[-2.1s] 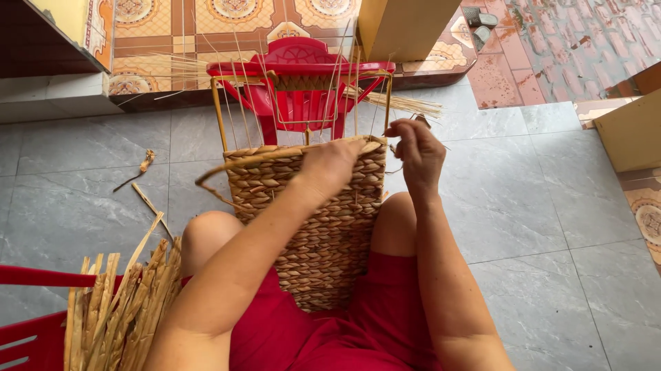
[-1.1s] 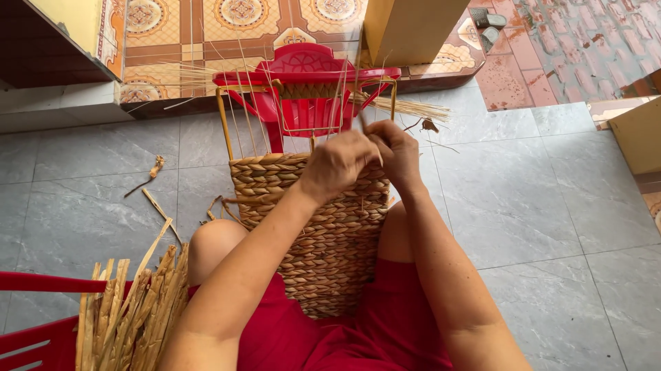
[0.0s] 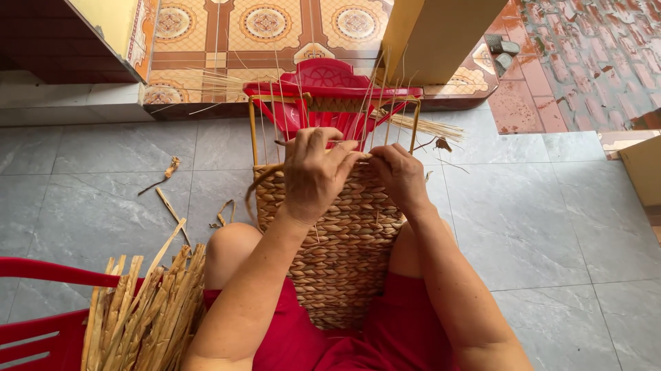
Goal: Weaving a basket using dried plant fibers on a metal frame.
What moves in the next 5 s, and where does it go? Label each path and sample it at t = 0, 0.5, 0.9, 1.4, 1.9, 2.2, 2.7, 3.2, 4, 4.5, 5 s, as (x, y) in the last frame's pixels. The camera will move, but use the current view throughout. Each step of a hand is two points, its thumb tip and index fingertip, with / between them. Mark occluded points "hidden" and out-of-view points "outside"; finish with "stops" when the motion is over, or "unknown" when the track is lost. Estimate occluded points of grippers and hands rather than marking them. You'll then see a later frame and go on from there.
dried plant fiber strand: (279, 168) (305, 143) (319, 146) (328, 161) (290, 172) (348, 138) (378, 135) (332, 120) (332, 156) (333, 135) (297, 140)
left hand: (361, 159)/(353, 147) (367, 150)/(363, 149) (372, 136)/(371, 133) (339, 166)/(326, 135) (355, 172)/(351, 155) (351, 149)/(341, 139) (369, 153)/(368, 149) (346, 162)/(346, 129) (324, 163)/(320, 158) (353, 137)/(353, 130) (317, 135)/(335, 134)
right hand: (373, 160)/(373, 152) (384, 145)/(387, 139) (386, 144)/(384, 140) (371, 155)/(367, 150) (389, 143)/(388, 138) (366, 152)/(366, 143) (376, 146)/(377, 141) (361, 148)/(358, 144) (359, 160)/(361, 147) (360, 152)/(363, 142) (353, 149)/(353, 145)

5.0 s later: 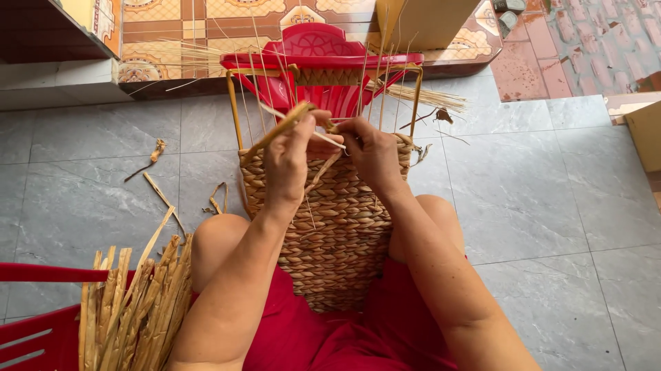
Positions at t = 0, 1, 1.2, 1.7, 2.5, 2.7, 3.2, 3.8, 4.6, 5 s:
dried plant fiber strand: (284, 124) (314, 144) (316, 112) (336, 114) (326, 125) (320, 132) (308, 144) (297, 149) (264, 119) (279, 144)
left hand: (304, 117)/(324, 115) (316, 145)/(310, 136) (312, 137)/(294, 125) (316, 137)/(316, 130) (319, 134)/(314, 134) (314, 139)/(312, 139) (300, 139)/(294, 146) (292, 156)/(289, 147) (312, 126)/(320, 129) (293, 152)/(272, 128)
right hand: (345, 131)/(344, 126) (342, 138)/(339, 130) (333, 136)/(334, 124) (342, 150)/(335, 127) (352, 136)/(349, 122) (347, 137)/(339, 114) (345, 131)/(343, 115) (323, 148)/(320, 126) (327, 130)/(324, 125) (314, 142)/(307, 134)

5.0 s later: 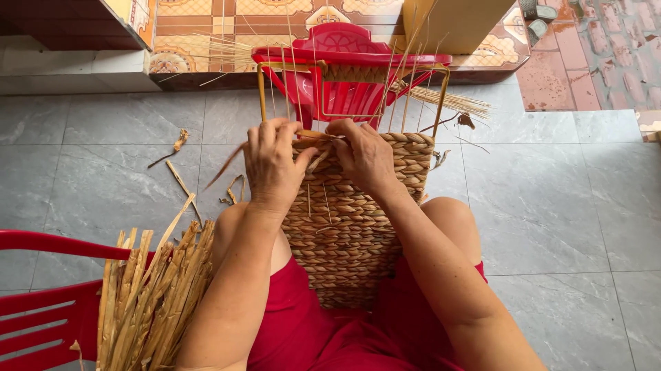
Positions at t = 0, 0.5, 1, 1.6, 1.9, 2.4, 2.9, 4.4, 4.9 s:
woven basket on metal frame: (346, 196) (350, 198) (344, 200) (351, 202) (348, 201) (348, 206) (345, 202) (351, 208) (345, 202)
dried plant fiber strand: (305, 136) (299, 141) (313, 143) (317, 148) (308, 155) (293, 168) (287, 168) (290, 172) hidden
dried plant fiber strand: hidden hidden hidden hidden hidden hidden hidden (84, 282) (223, 187)
left hand: (318, 145)/(300, 120) (291, 147)/(283, 141) (314, 140)/(313, 132) (327, 142)/(323, 138) (310, 140)/(300, 135) (258, 147)/(258, 140) (140, 229)/(136, 226) outside (314, 146)/(308, 137)
right hand: (338, 137)/(333, 128) (339, 129)/(344, 128) (339, 134)/(334, 123) (332, 133)/(335, 128) (322, 137)/(320, 129) (319, 136)/(324, 134) (318, 137)/(323, 134) (322, 142)/(325, 139) (326, 145)/(333, 140)

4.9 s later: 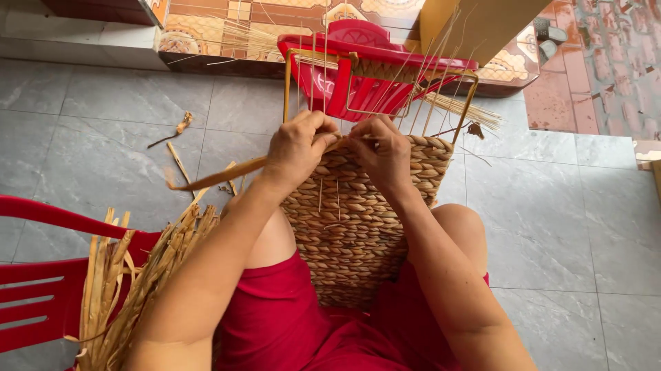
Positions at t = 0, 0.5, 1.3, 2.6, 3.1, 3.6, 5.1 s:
dried plant fiber strand: (243, 169) (241, 150) (233, 150) (248, 179) (249, 178) (200, 106) (300, 123)
left hand: (339, 136)/(334, 127) (345, 133)/(342, 125) (316, 131)/(308, 123) (307, 97)/(326, 96) (322, 152)/(313, 123) (304, 120)/(289, 108) (290, 124)/(284, 116)
right hand: (349, 137)/(357, 133) (347, 145)/(352, 142) (350, 109)/(347, 108) (333, 116)/(332, 110) (332, 112)/(334, 106) (308, 124)/(312, 117) (331, 102)/(327, 104)

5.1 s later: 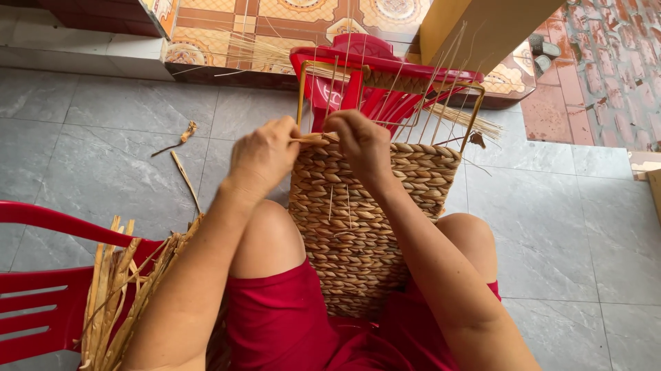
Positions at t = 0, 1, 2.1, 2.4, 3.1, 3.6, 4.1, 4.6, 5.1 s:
dried plant fiber strand: (308, 140) (300, 156) (300, 155) (291, 143) (282, 128) (271, 86) (270, 90) (278, 134) (246, 147)
left hand: (297, 140)/(291, 133) (314, 115)/(313, 112) (302, 155)/(295, 127) (293, 148)/(289, 136) (275, 121)/(272, 116) (301, 148)/(294, 148) (303, 104)/(310, 109) (254, 103)/(260, 113) (292, 167)/(290, 176)
right hand: (340, 120)/(336, 121) (324, 127)/(325, 123) (313, 128)/(319, 121) (306, 140)/(302, 124) (297, 144)/(304, 131) (314, 120)/(323, 109) (307, 127)/(309, 129) (315, 130)/(313, 112) (312, 105)/(305, 98)

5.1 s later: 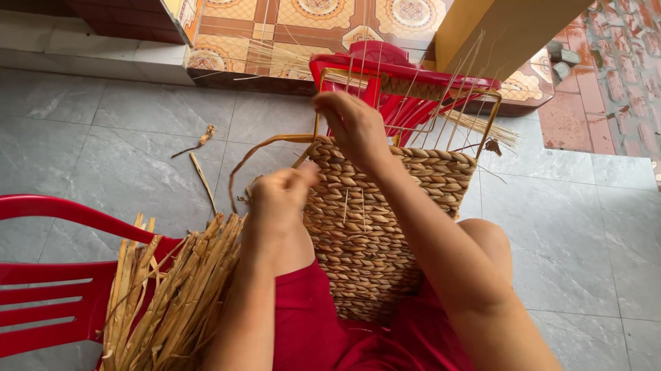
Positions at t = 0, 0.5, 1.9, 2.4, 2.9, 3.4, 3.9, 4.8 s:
dried plant fiber strand: (263, 144) (282, 134) (274, 128) (297, 177) (284, 159) (303, 159) (392, 145) (427, 179)
left hand: (307, 165)/(304, 174) (304, 142)/(308, 138) (313, 133)/(308, 123) (333, 142)/(331, 134) (316, 135)/(324, 127) (339, 124)/(333, 125) stops
right hand: (327, 105)/(321, 98) (303, 130)/(311, 132) (356, 147)/(352, 138) (339, 186)/(332, 176) (334, 119)/(325, 120) (346, 152)/(344, 142) (409, 150)/(424, 150) (347, 131)/(349, 119)

